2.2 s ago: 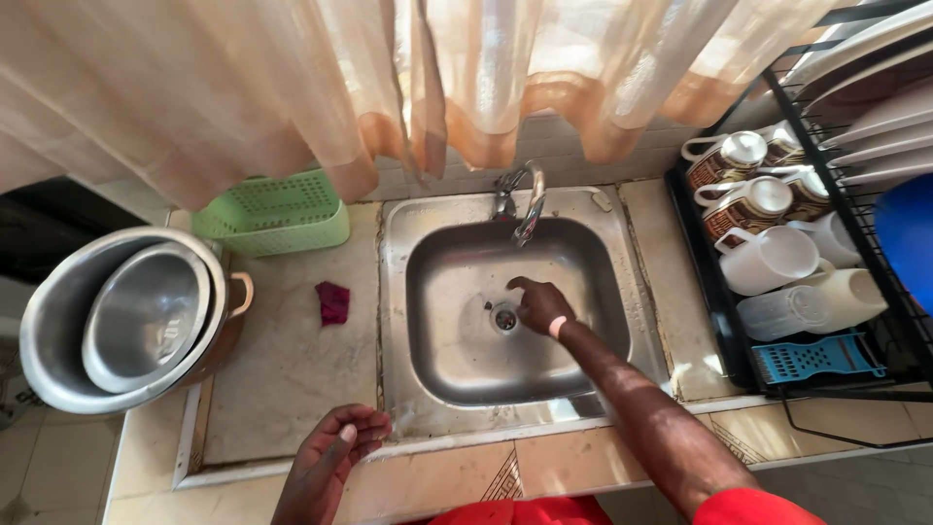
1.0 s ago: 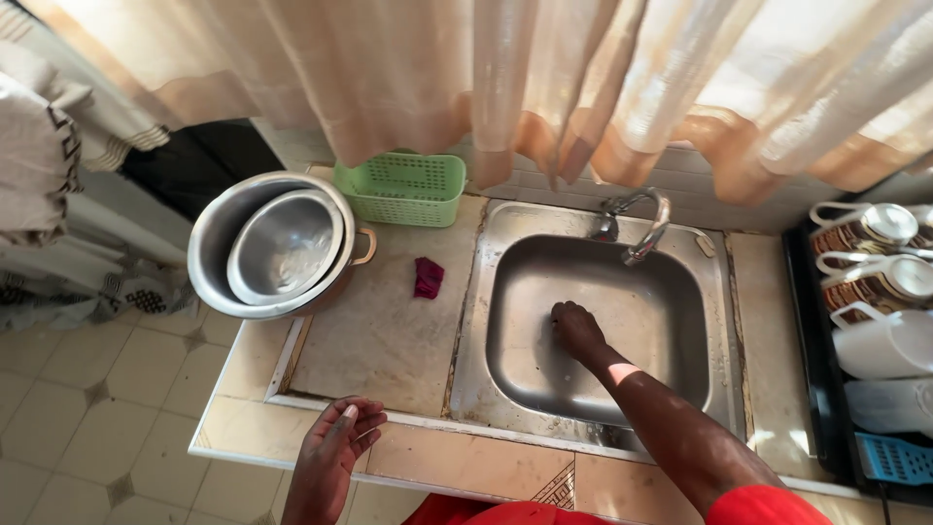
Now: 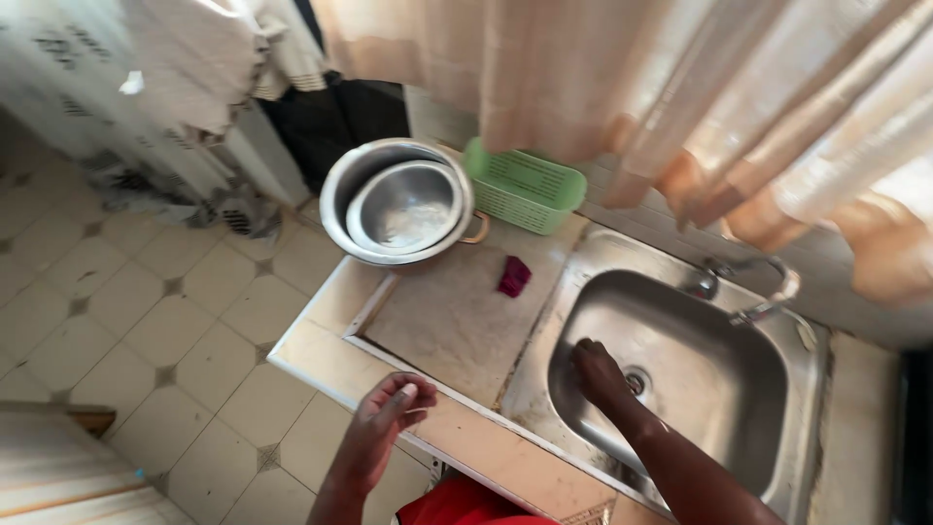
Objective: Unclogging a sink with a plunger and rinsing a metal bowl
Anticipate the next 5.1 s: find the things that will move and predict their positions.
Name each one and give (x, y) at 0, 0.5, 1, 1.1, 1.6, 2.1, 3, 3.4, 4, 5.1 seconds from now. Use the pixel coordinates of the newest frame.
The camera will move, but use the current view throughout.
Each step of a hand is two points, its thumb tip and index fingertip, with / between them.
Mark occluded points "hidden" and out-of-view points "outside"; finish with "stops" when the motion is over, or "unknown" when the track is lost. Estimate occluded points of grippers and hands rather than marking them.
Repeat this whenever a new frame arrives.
small steel bowl: (404, 209) (404, 209) (404, 209) (404, 209) (404, 209) (404, 209) (404, 209) (414, 209) (411, 206) (725, 392)
left hand: (412, 388)/(423, 387) (401, 408)/(413, 407) (379, 439)/(386, 426) (350, 449)/(355, 444) outside outside (336, 267)/(334, 252) (455, 248)/(440, 239) (427, 228)/(433, 222) (676, 303)/(664, 302)
right hand: (578, 363)/(580, 367) (572, 370)/(577, 371) (393, 428)/(393, 426) (363, 441)/(359, 442) (380, 478)/(361, 484) (403, 445)/(388, 435) (567, 407)/(560, 387) (603, 432)/(597, 412) (615, 434)/(603, 413) (777, 436)/(741, 413)

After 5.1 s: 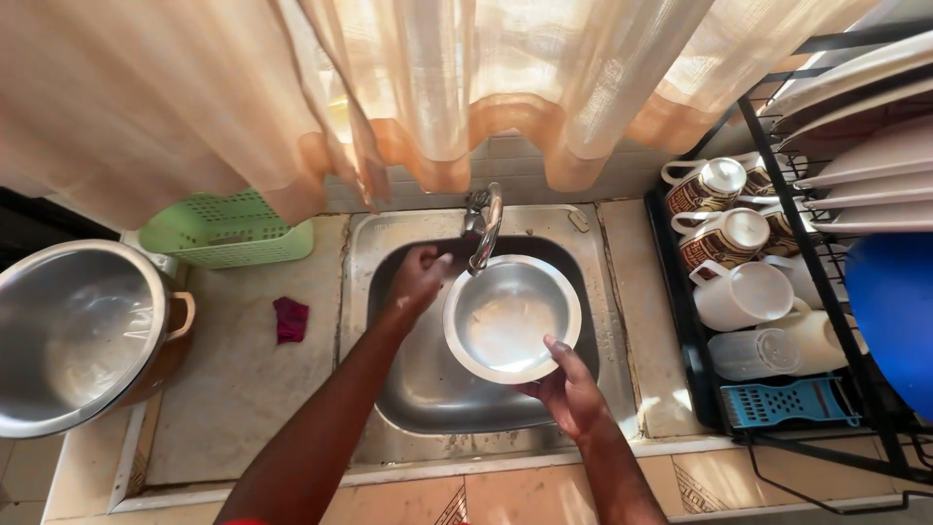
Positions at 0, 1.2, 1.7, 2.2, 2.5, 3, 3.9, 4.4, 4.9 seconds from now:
small steel bowl: (512, 318) (512, 319) (507, 310) (513, 299) (507, 299) (510, 299) (494, 307) (491, 314) (496, 321)
orange metal pot with handles: (76, 338) (76, 338) (76, 338) (70, 378) (59, 401) (60, 389) (177, 377) (132, 409) (95, 431)
left hand: (446, 257)/(443, 257) (426, 309)/(433, 309) (200, 338)/(223, 337) (123, 421)/(169, 420) (50, 484)/(78, 472) (34, 490)/outside (104, 517)/outside outside outside
right hand: (551, 341)/(531, 329) (550, 336)/(535, 318) (544, 323)/(530, 307) (550, 310)/(533, 300) (544, 308)/(527, 295) (545, 308)/(526, 297) (528, 321)/(510, 313) (521, 335)/(505, 319) (528, 344)/(513, 330)

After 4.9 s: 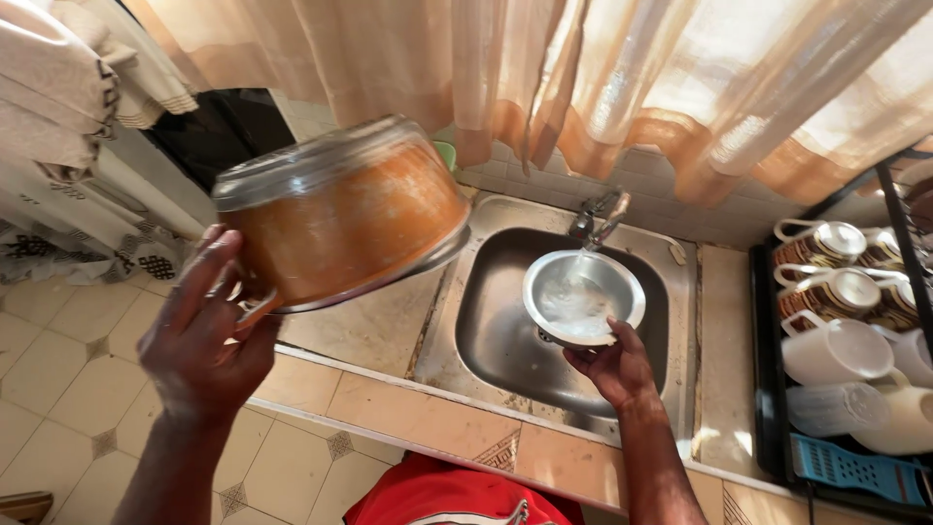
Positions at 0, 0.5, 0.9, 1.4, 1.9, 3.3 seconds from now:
orange metal pot with handles: (343, 216) (340, 220) (344, 222) (330, 226) (323, 226) (314, 229)
left hand: (277, 283)/(243, 321) (271, 290)/(242, 321) (271, 290)/(246, 321) (242, 292)/(231, 329) (238, 287)/(229, 321) (272, 297)/(232, 354)

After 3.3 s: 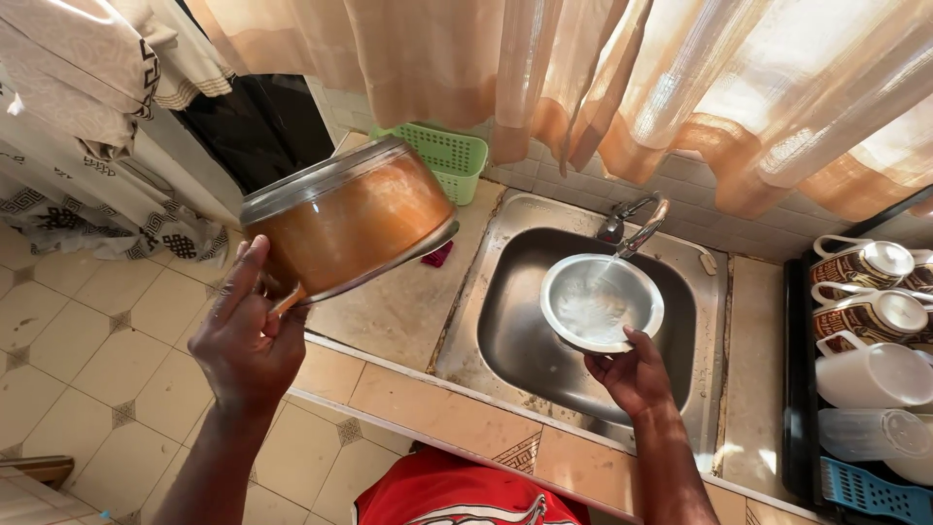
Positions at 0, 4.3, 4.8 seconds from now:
orange metal pot with handles: (350, 219) outside hidden
left hand: (307, 286)/(268, 341) outside outside

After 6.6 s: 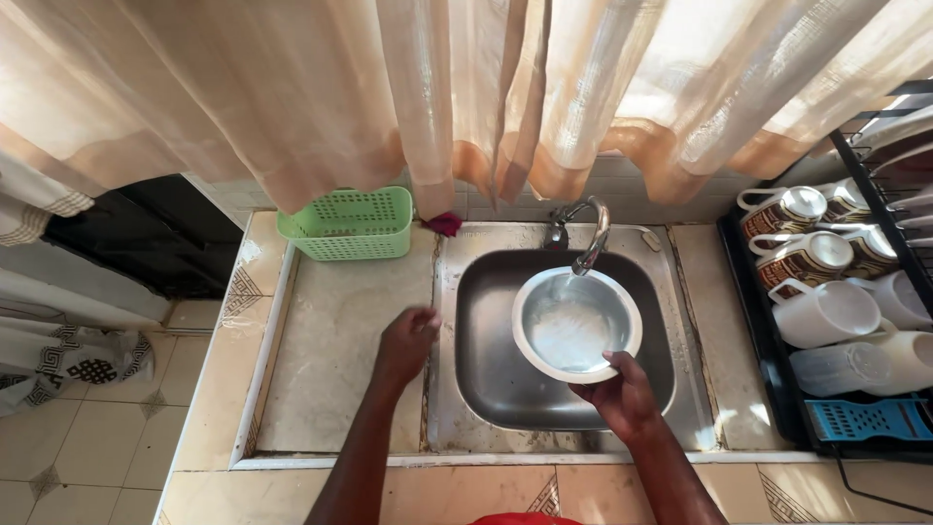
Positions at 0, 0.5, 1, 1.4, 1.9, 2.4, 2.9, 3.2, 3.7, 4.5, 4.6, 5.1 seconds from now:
small steel bowl: (577, 324) (570, 324) (570, 313) (558, 306) (454, 309) (365, 294) (331, 303) (317, 318) (319, 316) (440, 298) (498, 302) (569, 303)
left hand: (435, 319)/(436, 314) (355, 438)/(362, 430) (352, 476)/(360, 465) (352, 485)/(361, 475) (317, 507)/(326, 493) outside outside outside outside outside outside (331, 512)/(333, 492)
right hand: (606, 354)/(594, 336) (599, 355)/(584, 339) (597, 345)/(584, 325) (586, 335)/(575, 314) (485, 313)/(486, 310) (377, 288)/(390, 297) (339, 304)/(356, 301) (335, 324)/(349, 304) (347, 331)/(353, 282) (480, 328)/(474, 271) (530, 335)/(536, 288) (587, 326)/(583, 320)

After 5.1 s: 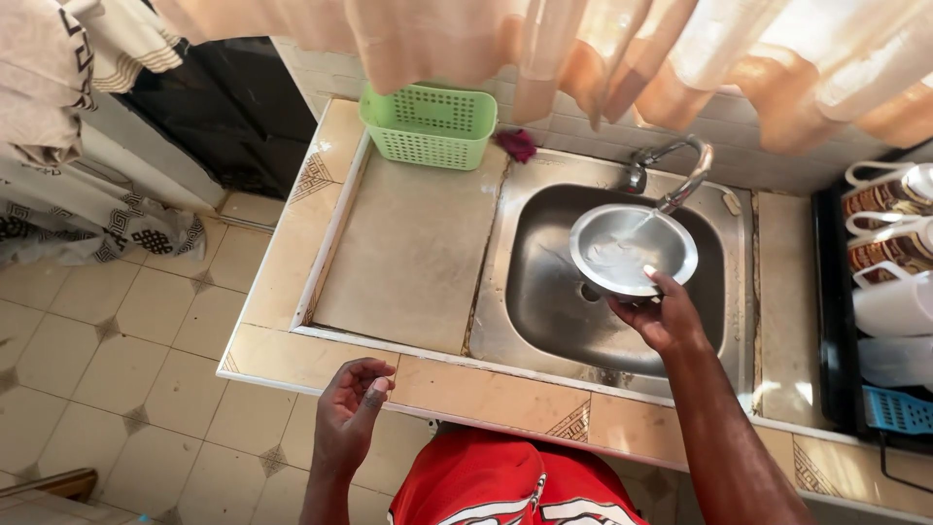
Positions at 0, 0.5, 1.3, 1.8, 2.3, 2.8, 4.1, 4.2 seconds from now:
left hand: (382, 383)/(385, 368) (398, 380)/(401, 367) (443, 367)/(447, 357) (589, 270)/(564, 271) (580, 265)/(561, 262) (573, 263)/(558, 255) (408, 144)/(413, 141) (409, 146)/(412, 143)
right hand: (648, 273)/(641, 270) (655, 267)/(645, 264) (657, 275)/(642, 268) (666, 281)/(653, 294) (670, 287)/(669, 278) (669, 283)/(649, 267) (681, 291)/(668, 271) (680, 290)/(667, 271)

